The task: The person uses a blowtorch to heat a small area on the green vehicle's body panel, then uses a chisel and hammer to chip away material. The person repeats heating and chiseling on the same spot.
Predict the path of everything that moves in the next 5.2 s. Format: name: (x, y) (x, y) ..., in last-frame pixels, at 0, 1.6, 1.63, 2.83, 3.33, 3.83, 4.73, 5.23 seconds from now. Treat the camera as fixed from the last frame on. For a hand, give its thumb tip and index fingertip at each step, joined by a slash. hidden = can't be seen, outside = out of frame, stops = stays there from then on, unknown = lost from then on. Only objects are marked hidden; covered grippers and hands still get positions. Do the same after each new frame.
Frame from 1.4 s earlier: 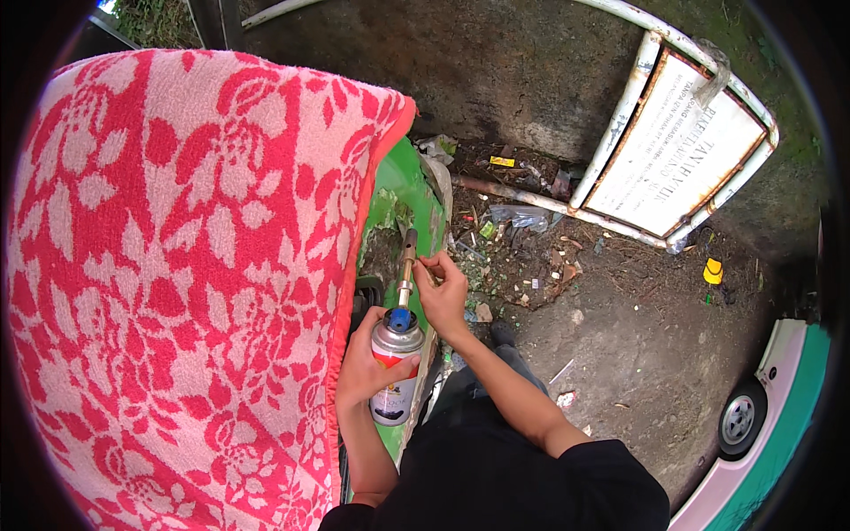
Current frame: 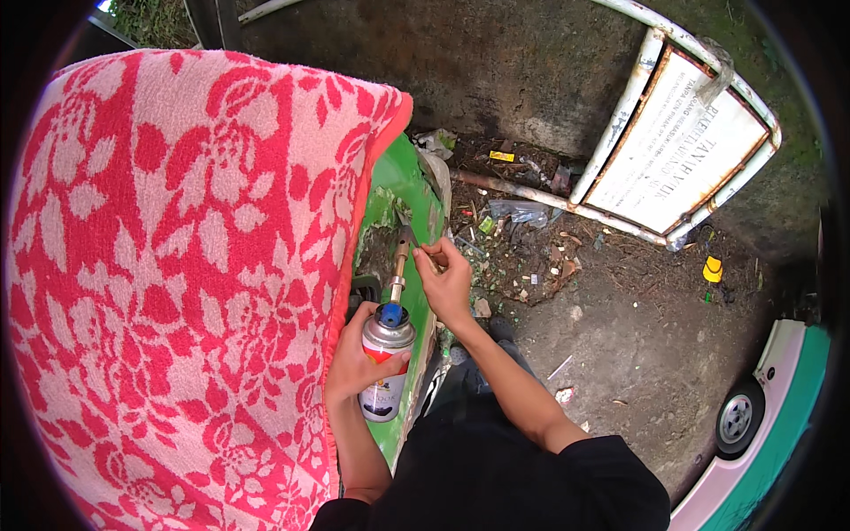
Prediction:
blowtorch on a gas canister: (388, 339) (380, 347) (381, 346) (376, 347) (380, 350) (380, 357) (377, 349) (379, 346)
left hand: (409, 360)/(390, 314) (401, 365)/(382, 326) (402, 364)/(382, 326) (398, 366)/(381, 327) (401, 368)/(381, 331) (402, 376)/(380, 339) (399, 369)/(378, 328) (401, 366)/(382, 327)

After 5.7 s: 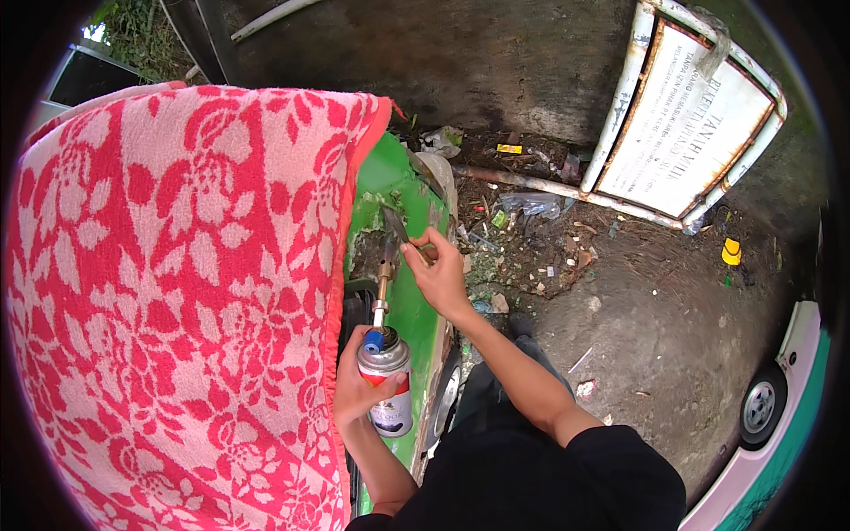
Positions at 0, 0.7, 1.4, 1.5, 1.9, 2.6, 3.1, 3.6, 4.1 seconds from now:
metal scraper with wooden handle: (401, 231) (416, 210) (452, 237) (442, 249) (408, 249) (406, 254) (407, 252) (407, 242) (413, 231)
right hand: (404, 249)/(415, 254) (428, 229)/(436, 228) (452, 244)/(460, 244) (441, 258)/(448, 259) (409, 264)/(416, 271) (410, 266)/(416, 276) (413, 263)/(416, 275) (409, 258)/(415, 269) (417, 248)/(425, 260)

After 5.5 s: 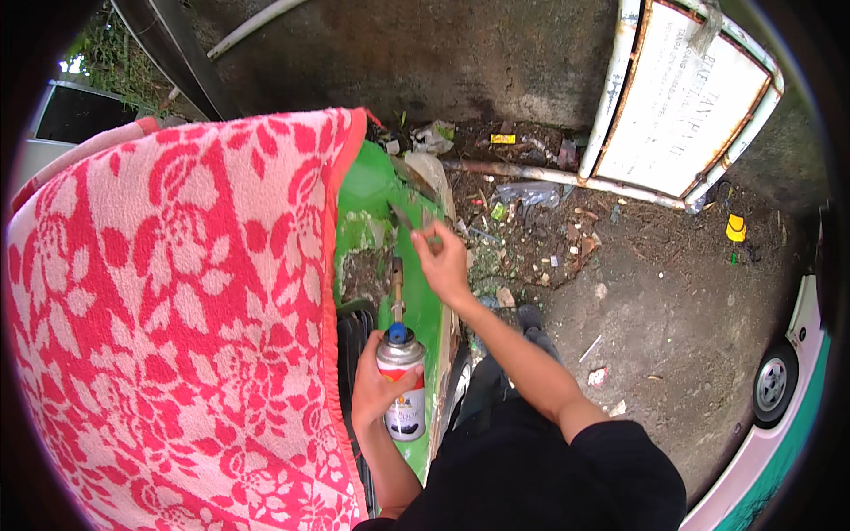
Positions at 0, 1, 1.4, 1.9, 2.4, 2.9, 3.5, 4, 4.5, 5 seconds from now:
blowtorch on a gas canister: (400, 356) (388, 355) (385, 358) (383, 356) (386, 352) (383, 354) (388, 357) (391, 353) (384, 362) (382, 364)
metal scraper with wooden handle: (408, 224) (406, 259) (409, 257) (405, 225) (409, 254) (407, 256) (408, 234) (403, 261) stops
left hand: (422, 366)/(400, 341) (413, 368)/(387, 341) (411, 371)/(384, 342) (406, 371)/(385, 340) (408, 365)/(385, 336) (405, 367)/(382, 336) (412, 370)/(387, 340) (415, 368)/(389, 340) (409, 375)/(383, 346) (405, 377)/(381, 345)
right hand: (414, 235)/(423, 245) (417, 271)/(426, 278) (419, 265)/(429, 273) (417, 237)/(426, 244) (420, 265)/(430, 268) (418, 268)/(428, 276) (418, 244)/(428, 251) (413, 272)/(423, 277) (409, 276)/(418, 282) (406, 269)/(414, 278)

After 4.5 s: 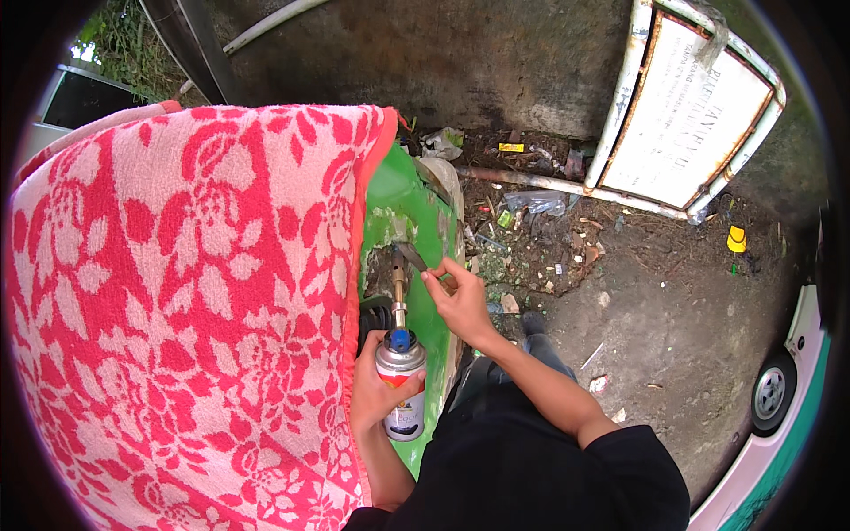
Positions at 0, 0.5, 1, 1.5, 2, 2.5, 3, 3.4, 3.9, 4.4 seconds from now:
blowtorch on a gas canister: (400, 360) (398, 361) (392, 364) (396, 356) (395, 362) (403, 359) (408, 365) (404, 368) (401, 366) (402, 381)
metal scraper with wooden handle: (416, 260) (415, 257) (413, 241) (419, 257) (418, 263) (425, 270) (415, 272) (408, 266) (413, 264) (441, 255)
left hand: (425, 373)/(399, 344) (421, 375)/(397, 343) (416, 376)/(393, 346) (418, 371)/(395, 339) (418, 374)/(395, 344) (427, 373)/(402, 343) (434, 376)/(402, 351) (431, 383)/(402, 354) (427, 381)/(398, 350) (425, 396)/(398, 363)
right hand: (425, 275)/(434, 281) (423, 267)/(431, 277) (419, 253)/(427, 265) (429, 270)/(438, 280) (429, 278)/(437, 287) (439, 284)/(447, 291) (427, 287)/(436, 292) (413, 282)/(423, 291) (422, 284)/(428, 293) (448, 275)/(457, 273)

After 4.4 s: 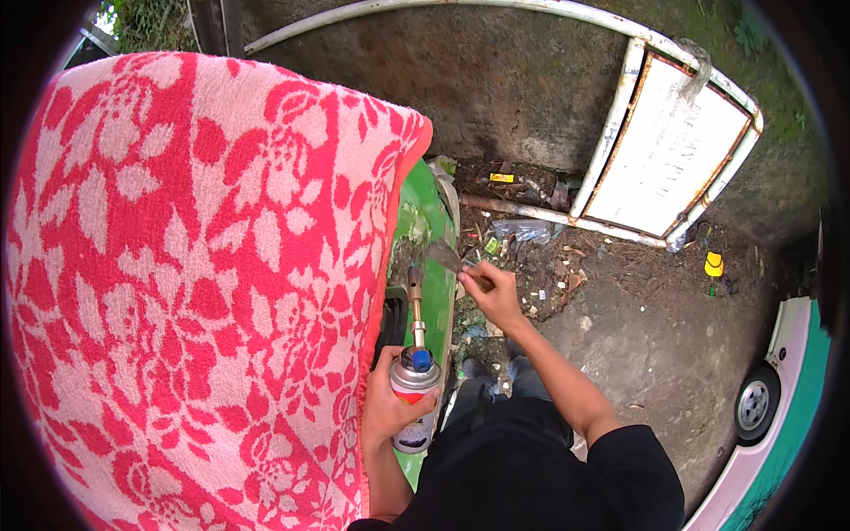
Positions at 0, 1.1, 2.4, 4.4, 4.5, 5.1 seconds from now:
blowtorch on a gas canister: (416, 376) (466, 319) (471, 320) (451, 357) (450, 354) (445, 349)
metal scraper with wooden handle: (452, 260) (490, 243) (471, 232) (443, 229) stops
left hand: (439, 390)/(412, 358) (496, 320)/(454, 310) (498, 318)/(454, 313) (477, 368)/(443, 344) (476, 365)/(442, 342) (469, 363)/(437, 337)
right hand: (458, 279)/(465, 277) (502, 252)/(507, 252) (489, 247)/(492, 238) (448, 246)/(457, 259) (447, 246)/(458, 257) (439, 264)/(460, 271)

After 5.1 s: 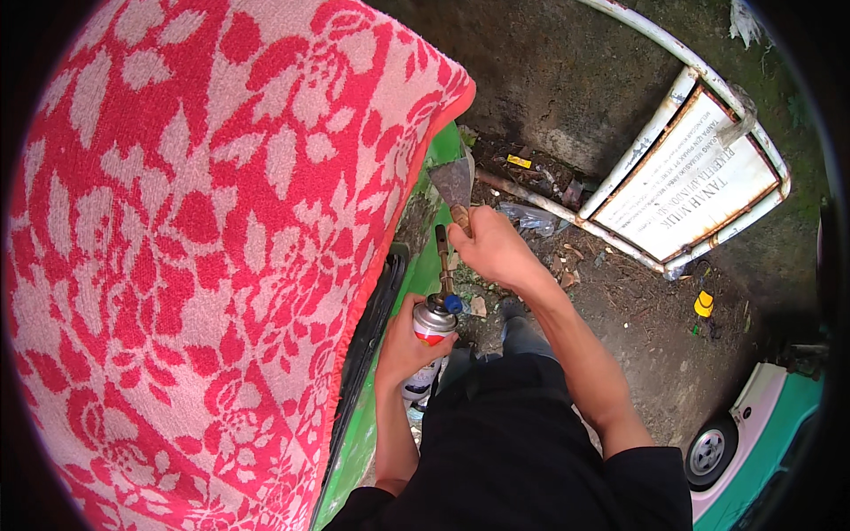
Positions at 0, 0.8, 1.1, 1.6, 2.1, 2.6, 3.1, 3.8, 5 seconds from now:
blowtorch on a gas canister: (434, 319) (433, 314) (425, 324) (438, 315) (445, 298) (449, 297) (448, 305) (447, 303) (457, 284)
metal scraper with wooden handle: (456, 192) (444, 212) (430, 236) (520, 205) (515, 201) (507, 198) (499, 202) (502, 206) (511, 199)
left hand: (456, 338)/(429, 305) (453, 335)/(430, 299) (451, 334)/(429, 297) (460, 332)/(430, 300) (472, 310)/(435, 283) (479, 308)/(440, 283) (479, 315)/(439, 290) (477, 315)/(438, 289) (484, 295)/(445, 271)
right hand: (450, 230)/(468, 242) (434, 257)/(455, 268) (429, 278)/(445, 286) (514, 240)/(522, 256) (517, 233)/(526, 250) (511, 229)/(518, 243) (506, 234)/(508, 245) (508, 238)/(513, 252) (514, 228)/(527, 244)

